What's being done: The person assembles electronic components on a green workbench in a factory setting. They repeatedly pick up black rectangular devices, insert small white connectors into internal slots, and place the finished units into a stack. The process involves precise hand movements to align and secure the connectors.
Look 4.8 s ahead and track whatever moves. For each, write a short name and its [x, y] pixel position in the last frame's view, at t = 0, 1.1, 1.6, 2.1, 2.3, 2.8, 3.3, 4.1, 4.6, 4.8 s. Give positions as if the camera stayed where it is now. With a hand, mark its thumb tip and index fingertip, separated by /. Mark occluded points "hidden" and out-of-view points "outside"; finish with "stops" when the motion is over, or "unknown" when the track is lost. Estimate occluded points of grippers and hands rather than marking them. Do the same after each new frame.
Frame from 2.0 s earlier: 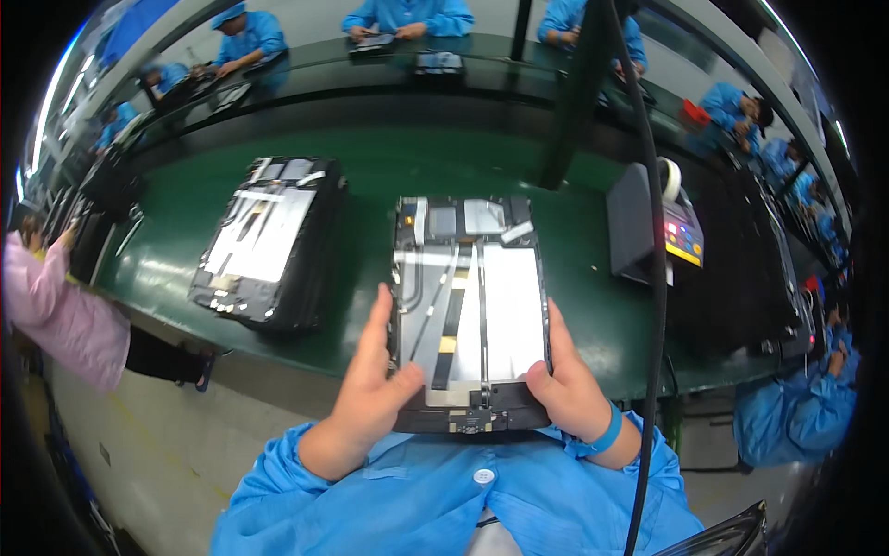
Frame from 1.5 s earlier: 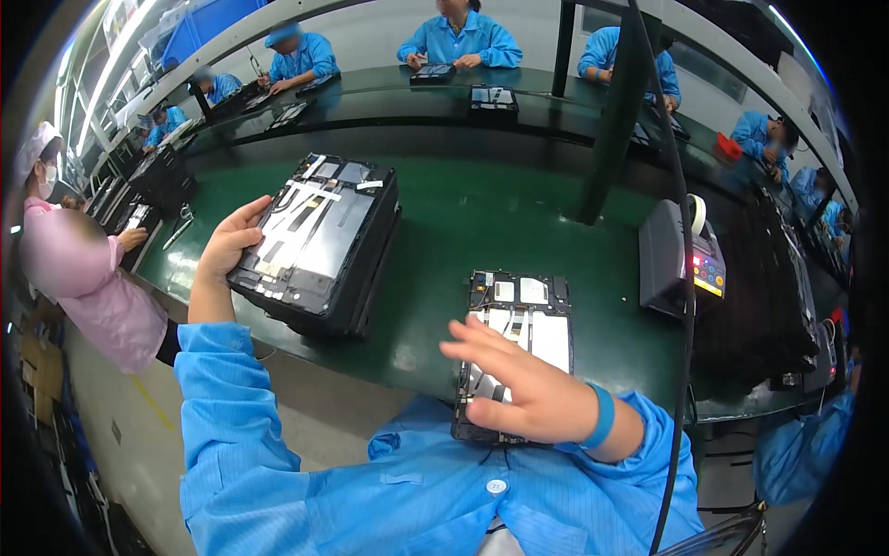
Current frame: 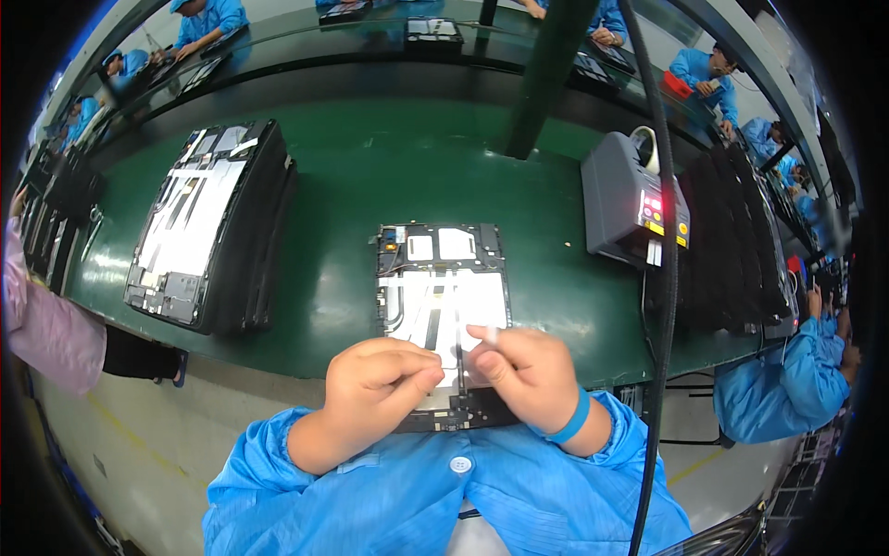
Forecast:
white tape strip: [451, 361] [408, 276] stops
white tape strip: hidden [377, 241] [398, 236] [397, 236] [396, 236] [402, 251] stops
white tape strip: [490, 336] [388, 221] [407, 206] [412, 199] [413, 207] [413, 224] [405, 197] [435, 338] [530, 239] [533, 230]
left hand: [439, 375]/[436, 369] [389, 299]/[388, 277] [387, 297]/[394, 268] [386, 295]/[394, 271] [386, 295]/[394, 271] [388, 296]/[395, 269] [386, 295]/[393, 267] [433, 352]/[424, 349] [507, 292]/[507, 263] [486, 292]/[487, 260]
right hand: [472, 364]/[468, 347] [402, 247]/[398, 233] [413, 248]/[411, 234] [405, 251]/[400, 226] [405, 269]/[401, 253] [409, 242]/[425, 242] [418, 233]/[410, 217] [438, 349]/[437, 334] [538, 254]/[535, 252] [533, 255]/[535, 244]

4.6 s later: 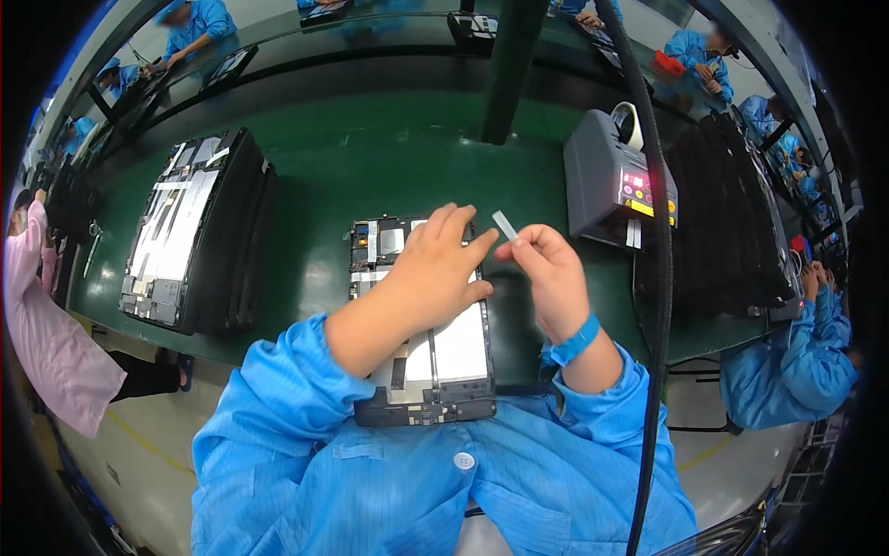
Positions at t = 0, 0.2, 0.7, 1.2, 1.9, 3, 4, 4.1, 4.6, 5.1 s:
black tablet assembly with silver panel: [421, 322] [421, 323] [422, 322] [425, 323] [424, 323] [423, 322] [203, 260] [153, 222] [164, 215] hidden
stack of black tablet assemblies: [214, 239] [214, 239] [214, 239] [214, 239] [214, 239] [214, 239] [214, 239] [214, 239] [183, 254] [187, 226]
white tape strip: [506, 227] [510, 217] [468, 196] [463, 256] [463, 257] [461, 252] [258, 120] [258, 120] [258, 120] hidden
left hand: [483, 282]/[482, 252] [462, 283]/[462, 250] [442, 281]/[451, 249] [438, 259]/[449, 245] [445, 253]/[449, 248] [438, 266]/[447, 260] [190, 399]/[121, 249] [128, 357]/[81, 222] [127, 317]/[116, 237] [117, 318]/[125, 278]
right hand: [512, 241]/[510, 240] [509, 243]/[512, 231] [463, 239]/[474, 210] [469, 245]/[478, 248] [467, 244]/[478, 250] [472, 238]/[487, 225] [280, 304]/[301, 182] [191, 262]/[234, 163] [178, 268]/[208, 195] [209, 254]/[251, 217]

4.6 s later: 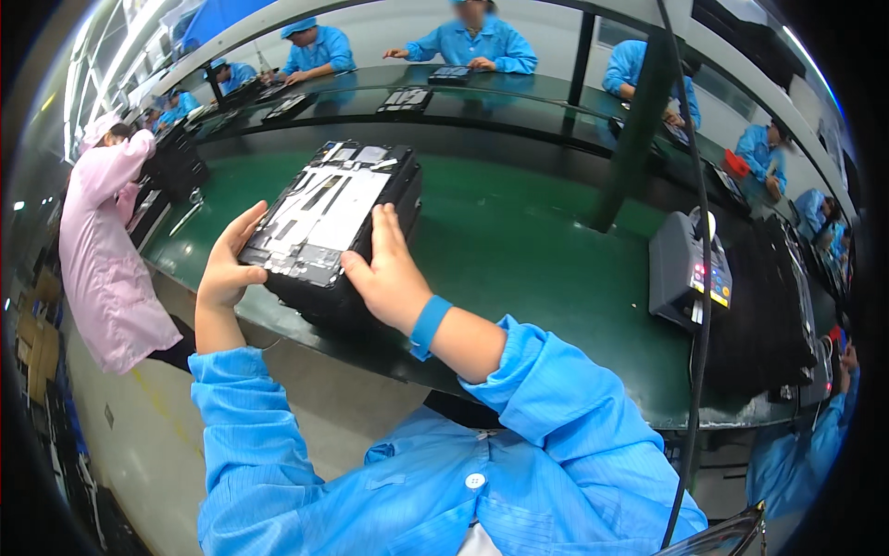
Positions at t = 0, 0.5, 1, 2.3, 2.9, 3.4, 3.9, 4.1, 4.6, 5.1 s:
stack of black tablet assemblies: [342, 247] [336, 227] [329, 224] [301, 197] stops
stack of black tablet assemblies: [757, 306] [757, 306] [757, 306] [757, 306] [766, 316] [782, 304] [794, 289] [769, 280] [568, 333] [573, 330]
black tablet assembly with silver panel: hidden hidden hidden [795, 297] [795, 300] [808, 288] [818, 277] [797, 269] [587, 314] [598, 309]
left hand: [265, 278]/[263, 207] [232, 278]/[243, 249] [297, 312]/[267, 278] [406, 305]/[398, 282] [738, 316]/[720, 310] [770, 303]/[741, 282] [775, 292]/[744, 270] [734, 287]/[711, 259] [510, 333]/[525, 326] [506, 271]/[522, 254]
right hand: [343, 257]/[381, 207] [360, 258]/[395, 241] [338, 297]/[371, 259] [690, 397]/[687, 385] [784, 358]/[771, 342] [801, 347]/[790, 332] [818, 340]/[808, 318] [798, 333]/[784, 309] [611, 347]/[579, 342] [671, 296]/[627, 271]

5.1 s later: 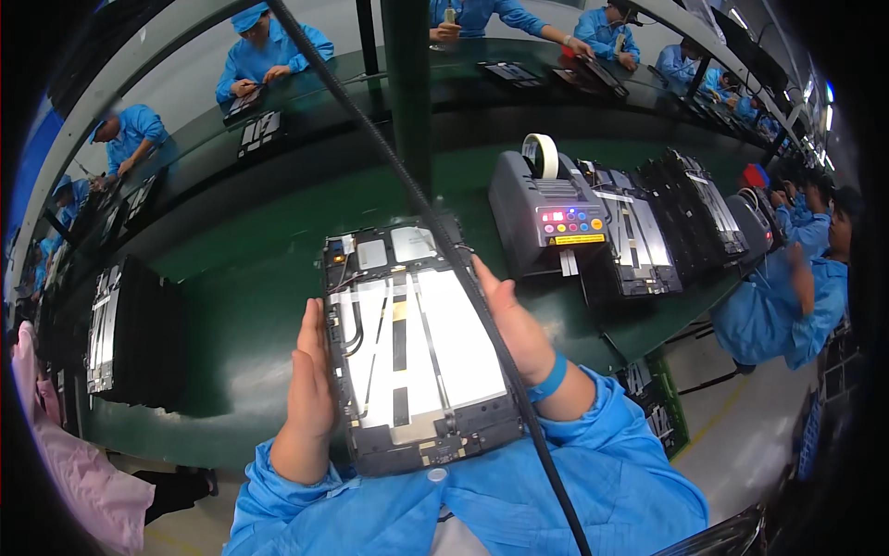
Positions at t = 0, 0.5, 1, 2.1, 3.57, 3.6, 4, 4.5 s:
black tablet assembly with silver panel: [414, 341] [404, 346] [399, 345] [381, 351] [395, 348] [396, 348] [393, 347] [408, 347]
white tape strip: hidden [565, 264] hidden [301, 267] [338, 276] [338, 276] [327, 279] [331, 267]
white tape strip: hidden [572, 263] [489, 334] [306, 240] [322, 260] [322, 260] [320, 246] [342, 214]
left hand: [292, 351]/[319, 302] [321, 371]/[311, 309] [361, 407]/[342, 361] [339, 332]/[320, 303] [346, 332]/[338, 296] [345, 332]/[337, 296] [339, 330]/[338, 297] [339, 326]/[338, 295]
right hand: [509, 276]/[449, 256] [576, 282]/[570, 283] [494, 345]/[494, 346] [332, 275]/[316, 256] [348, 281]/[357, 255] [348, 281]/[357, 255] [345, 274]/[353, 255] [358, 255]/[374, 222]

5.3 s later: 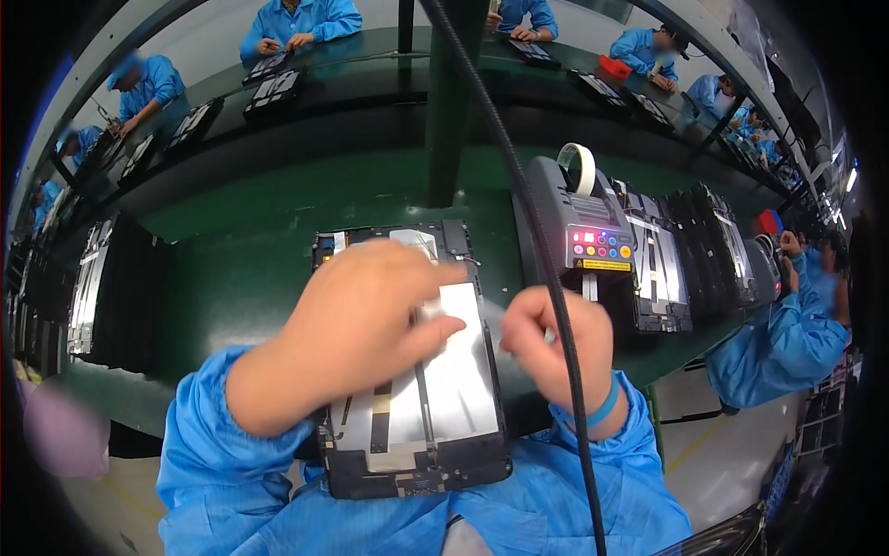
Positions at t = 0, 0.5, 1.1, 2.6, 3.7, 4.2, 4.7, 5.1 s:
black tablet assembly with silver panel: [410, 359] [408, 350] [411, 352] [395, 360] [252, 336] stops
white tape strip: [493, 314] [499, 214] [452, 212] [273, 282] stops
white tape strip: hidden hidden hidden hidden hidden [357, 365] [350, 301] [381, 301]
white tape strip: hidden hidden hidden hidden [541, 309] [392, 306] [345, 228] [307, 251]
left hand: [446, 325]/[453, 290] [429, 306]/[453, 267] [423, 300]/[440, 264] [263, 325]/[302, 274] [231, 352]/[228, 306] [348, 374]/[337, 371] [334, 314]/[324, 291] [333, 316]/[329, 294]
right hand: [507, 324]/[504, 326] [506, 246]/[503, 227] [471, 249]/[469, 224] [465, 402]/[481, 304] [540, 322]/[533, 331] [380, 356]/[382, 345] [355, 281]/[355, 257] [337, 270]/[326, 257]

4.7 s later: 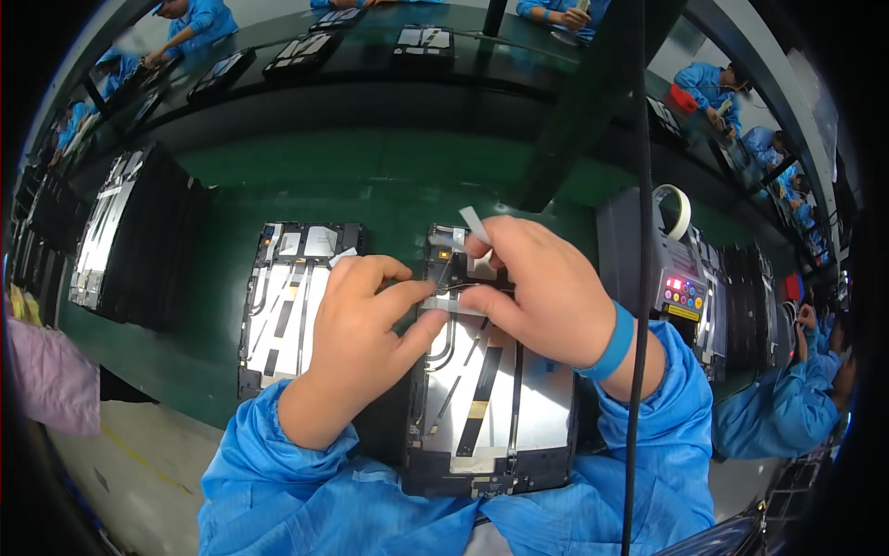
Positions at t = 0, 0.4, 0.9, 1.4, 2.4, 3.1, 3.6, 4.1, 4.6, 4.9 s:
white tape strip: [453, 304] [485, 309] stops
white tape strip: hidden [416, 262] [439, 240] [441, 250] [440, 269] [460, 280] [458, 273] [459, 263] stops
white tape strip: [475, 225] [414, 238] [443, 209] [446, 217] hidden [455, 240] [451, 237] [448, 234] [460, 222] [464, 213]
left hand: [431, 315]/[428, 289] [429, 316]/[430, 292] [430, 316]/[429, 292] [428, 314]/[430, 293] [424, 313]/[444, 285] [423, 312]/[441, 283] [416, 311]/[441, 281] [415, 311]/[444, 285] stops
right hand: [474, 287]/[481, 261] [444, 266]/[439, 251] [452, 260]/[457, 235] [459, 258]/[461, 240] [460, 282]/[461, 269] [465, 277]/[478, 263] [461, 273]/[480, 257] [466, 280]/[476, 256] [465, 245]/[475, 250] [463, 243]/[474, 250]

